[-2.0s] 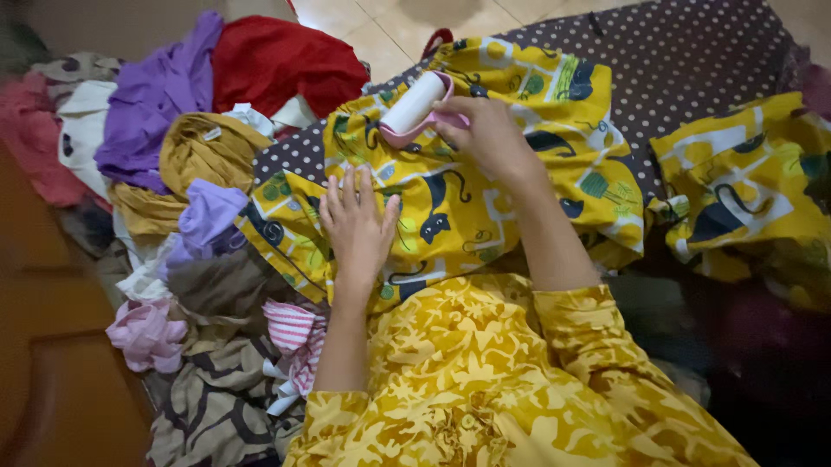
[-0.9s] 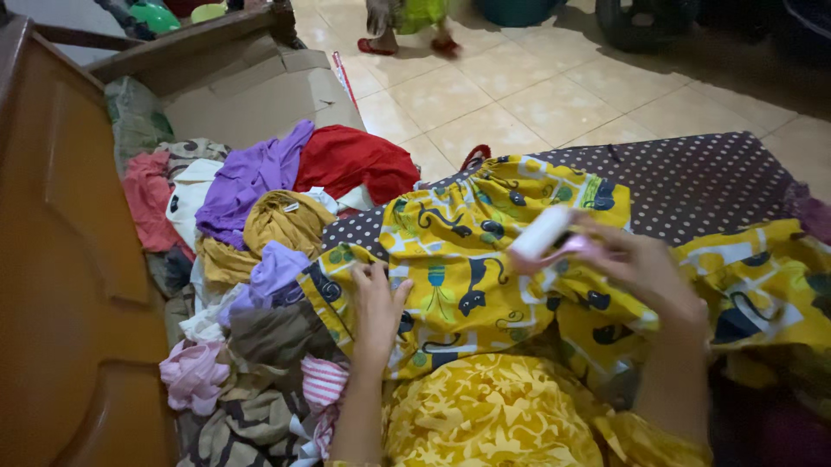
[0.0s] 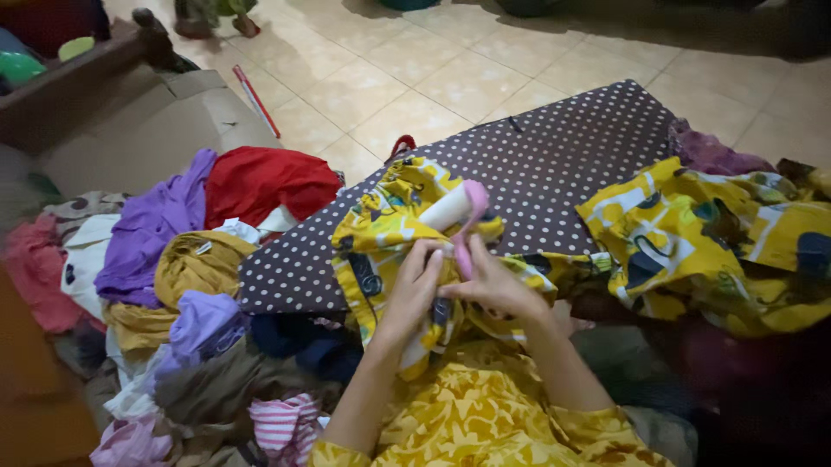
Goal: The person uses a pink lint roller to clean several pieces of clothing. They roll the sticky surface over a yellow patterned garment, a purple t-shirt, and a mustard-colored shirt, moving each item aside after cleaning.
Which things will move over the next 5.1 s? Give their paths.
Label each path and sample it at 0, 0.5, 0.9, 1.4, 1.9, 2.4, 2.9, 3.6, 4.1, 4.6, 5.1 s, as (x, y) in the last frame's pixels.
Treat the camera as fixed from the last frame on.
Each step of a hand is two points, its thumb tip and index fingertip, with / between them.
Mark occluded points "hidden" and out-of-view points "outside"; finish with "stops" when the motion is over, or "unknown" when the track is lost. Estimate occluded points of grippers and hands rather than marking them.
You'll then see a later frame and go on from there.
pink lint roller: (456, 217) (683, 120) (819, 204) (731, 164) (443, 236) (408, 231) (406, 233) (495, 171) (496, 186) (481, 172) (533, 153)
yellow cat-print shorts: (422, 253) (573, 201) (713, 221) (606, 240) stops
lavender printed t-shirt: (197, 331) (197, 331) (197, 331) (197, 331) (197, 331) (197, 331) (202, 315) (383, 200) (400, 225) (397, 222) (443, 256)
left hand: (438, 252)/(443, 249) (448, 254)/(450, 238) (485, 249)/(488, 233) (470, 257)/(474, 242) (409, 253)/(401, 227) (295, 272)/(294, 260) (188, 319)/(165, 309) (291, 208)/(327, 181) (328, 248)/(294, 221) (415, 299)/(378, 259) (391, 321)/(408, 292)
right hand: (438, 289)/(453, 235) (618, 180)/(671, 160) (722, 227)/(769, 215) (688, 213)/(694, 205) (481, 286)/(468, 250) (445, 263)/(437, 233) (439, 262)/(429, 235) (485, 227)/(490, 197) (486, 232)/(490, 210) (463, 224)/(472, 193) (544, 216)/(532, 189)

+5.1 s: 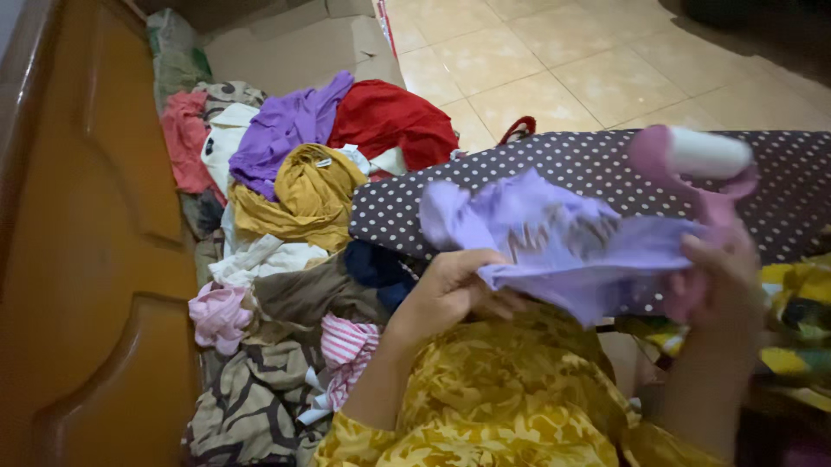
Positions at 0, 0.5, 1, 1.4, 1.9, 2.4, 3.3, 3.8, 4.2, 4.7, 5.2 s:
pink lint roller: (701, 171) (819, 89) (635, 268) (462, 190) (586, 273) (519, 213) (584, 252) (511, 162) (628, 267) (600, 215) (828, 174)
lavender printed t-shirt: (558, 246) (589, 153) (530, 222) (536, 224) (524, 222) (526, 223) (527, 221) (527, 225) (528, 224) (525, 246) (573, 256)
left hand: (481, 291)/(511, 270) (497, 172)/(513, 148) (467, 304)/(475, 290) (467, 304)/(474, 292) (462, 305)/(470, 293) (462, 305)/(467, 294) (461, 309)/(468, 297) (472, 321)/(481, 308) (471, 306)/(476, 291) (440, 219)/(419, 198) (391, 178)/(392, 158)
right hand: (687, 243)/(679, 211) (708, 143)/(814, 111) (686, 323)/(703, 268) (490, 213)/(489, 191) (627, 288)/(624, 268) (545, 228)/(545, 211) (621, 270)/(623, 257) (531, 181)/(533, 165) (677, 293)/(678, 269) (610, 268)/(622, 249) (733, 250)/(741, 229)

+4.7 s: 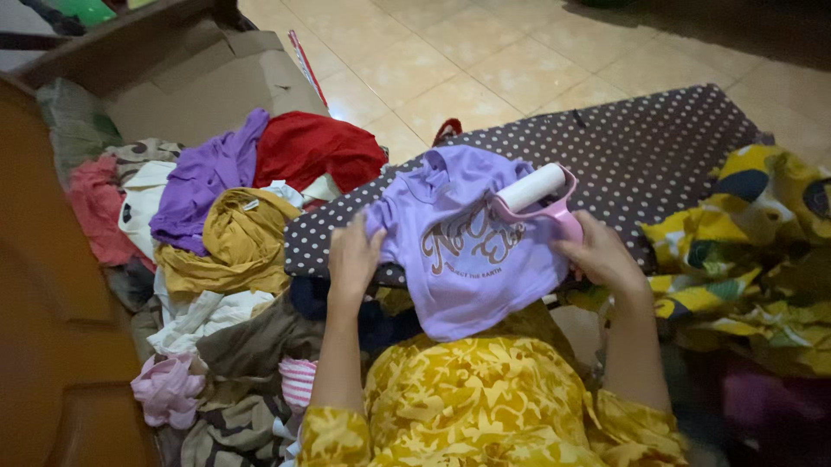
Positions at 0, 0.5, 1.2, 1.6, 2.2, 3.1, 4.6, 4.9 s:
pink lint roller: (536, 196) (710, 121) (610, 217) (435, 190) (550, 249) (537, 217) (574, 230) (640, 190)
lavender printed t-shirt: (470, 240) (498, 243) (482, 220) (484, 215) (475, 216) (480, 214) (459, 215) (464, 218)
left hand: (387, 231)/(362, 214) (318, 203)/(319, 182) (415, 255)/(406, 243) (401, 260)/(397, 250) (410, 264)/(404, 254) (498, 294)/(501, 292) (404, 261)/(399, 248) (386, 245)/(399, 245)
right hand: (555, 244)/(563, 223) (649, 205)/(653, 184) (634, 276)/(636, 237) (457, 210)/(452, 184) (588, 263)/(578, 243) (569, 235)/(567, 218) (617, 245)/(610, 222) (651, 233)/(674, 196)

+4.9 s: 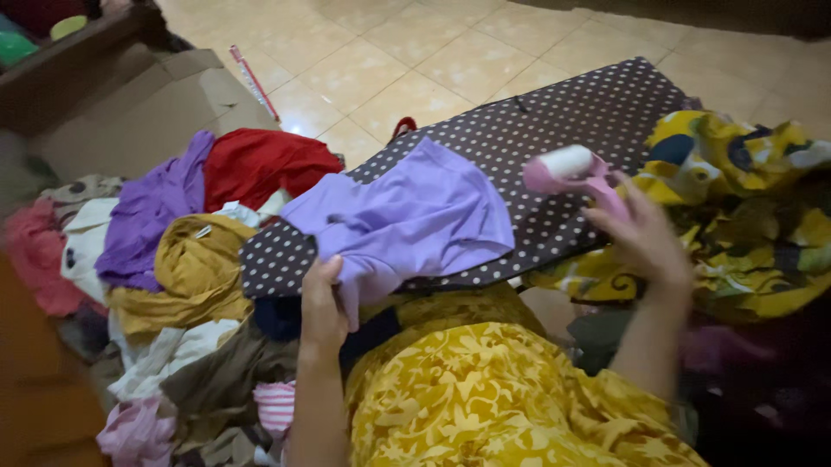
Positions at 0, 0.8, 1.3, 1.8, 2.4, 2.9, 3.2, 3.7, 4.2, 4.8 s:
pink lint roller: (571, 173) outside (798, 147) (580, 124) (447, 179) (448, 187) (418, 163) (658, 25) (584, 160) outside
lavender printed t-shirt: (403, 223) (726, 175) (740, 183) (683, 222) stops
mustard shirt: (192, 270) (192, 270) (192, 270) (192, 270) (192, 270) (200, 254) (224, 194) (391, 172) (417, 229) (432, 37)
left hand: (333, 259)/(347, 257) (476, 236)/(488, 216) (467, 233)/(474, 214) (393, 248)/(395, 233) (230, 283)/(196, 266) (157, 249)/(154, 242) (172, 182)/(159, 191) (184, 125)/(181, 141) (327, 254)/(300, 208) (239, 116)/(243, 117)
right hand: (586, 212)/(603, 174) (794, 185)/outside (764, 195)/(794, 181) (583, 191)/(594, 163) (475, 215)/(479, 187) (475, 222)/(480, 192) (432, 217)/(437, 193) (600, 107)/(610, 99) (582, 199)/(586, 178) (652, 32)/(713, 22)

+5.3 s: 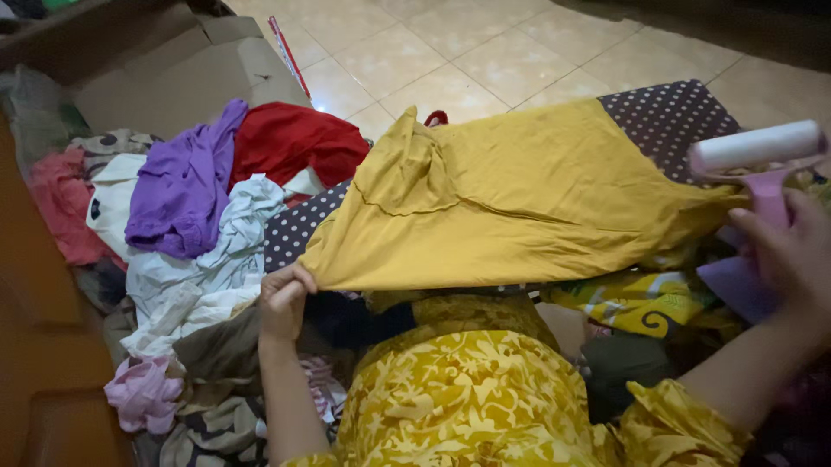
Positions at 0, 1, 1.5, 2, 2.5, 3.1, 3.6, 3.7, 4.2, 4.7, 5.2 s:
pink lint roller: (760, 161) (551, 249) (408, 163) (560, 219) (503, 177) (450, 141) (546, 241) (493, 237) (429, 211) (425, 211) (527, 245)
mustard shirt: (506, 201) (473, 201) (482, 201) (477, 197) (486, 200) (472, 236) (452, 240) (452, 239) (460, 242) (457, 238) (459, 232)
left hand: (307, 282)/(317, 279) (304, 277)/(309, 272) (367, 236)/(360, 220) (379, 189)/(361, 174) (373, 256)/(379, 261) (376, 266)/(346, 238) (263, 245)/(242, 243) (276, 249)/(253, 245) (294, 272)/(264, 257) (289, 265)/(267, 252) (350, 264)/(352, 257)
right hand: (730, 212)/(747, 205) (583, 249)/(577, 240) (422, 180)/(420, 162) (591, 235)/(589, 225) (526, 193)/(519, 175) (457, 159)/(455, 138) (593, 262)/(588, 239) (542, 251)/(540, 237) (467, 227)/(461, 211) (464, 227)/(454, 209) (571, 254)/(565, 239)

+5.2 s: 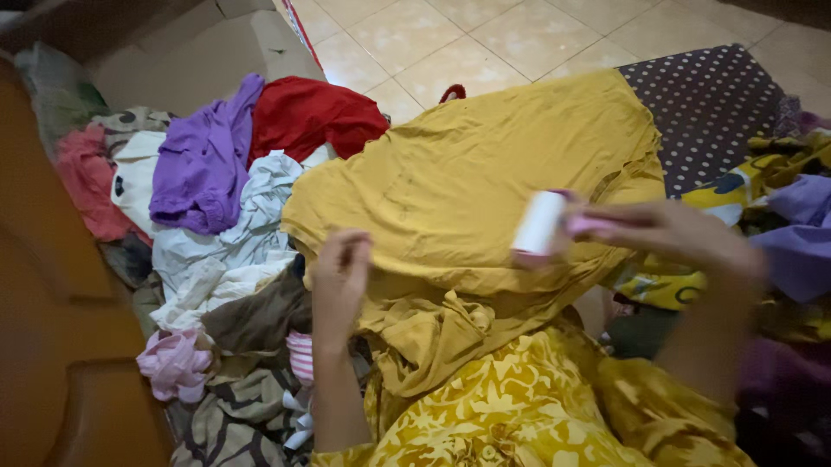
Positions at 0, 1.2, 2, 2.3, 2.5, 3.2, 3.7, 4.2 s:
pink lint roller: (548, 227) (472, 141) (541, 122) (545, 133) (657, 204) (598, 159) (554, 96) (657, 188)
left hand: (367, 246)/(369, 239) (541, 224)/(540, 228) (481, 214)/(454, 184) (482, 218)/(455, 188) (482, 218)/(455, 188) (457, 204)/(425, 174) (452, 211)/(425, 185) (542, 250)/(524, 217)
right hand: (595, 235)/(589, 220) (503, 164)/(504, 138) (563, 144)/(570, 121) (575, 152)/(577, 129) (702, 222)/(702, 197) (633, 179)/(633, 158) (573, 124)/(578, 97) (710, 219)/(703, 195)

